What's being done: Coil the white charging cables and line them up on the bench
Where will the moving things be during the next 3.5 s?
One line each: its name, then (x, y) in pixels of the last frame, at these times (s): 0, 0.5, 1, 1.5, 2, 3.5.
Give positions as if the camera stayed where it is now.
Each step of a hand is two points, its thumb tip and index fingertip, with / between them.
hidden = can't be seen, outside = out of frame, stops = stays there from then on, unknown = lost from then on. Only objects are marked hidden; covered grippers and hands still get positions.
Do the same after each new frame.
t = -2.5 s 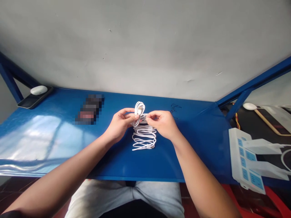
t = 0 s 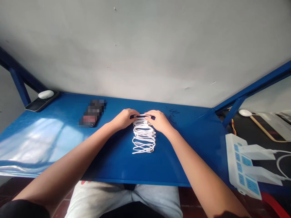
white charging cable: (142, 116) (144, 117) (144, 117) (146, 109) (148, 112) (150, 111)
left hand: (138, 119)/(142, 116) (140, 120)/(143, 119) (138, 118)/(137, 122) (144, 112)/(144, 113) (149, 119)/(148, 117) (111, 110)/(109, 110)
right hand: (146, 117)/(144, 115) (154, 115)/(148, 114) (154, 116)/(148, 113) (151, 111)/(150, 111) (148, 115)/(149, 113) (196, 113)/(198, 112)

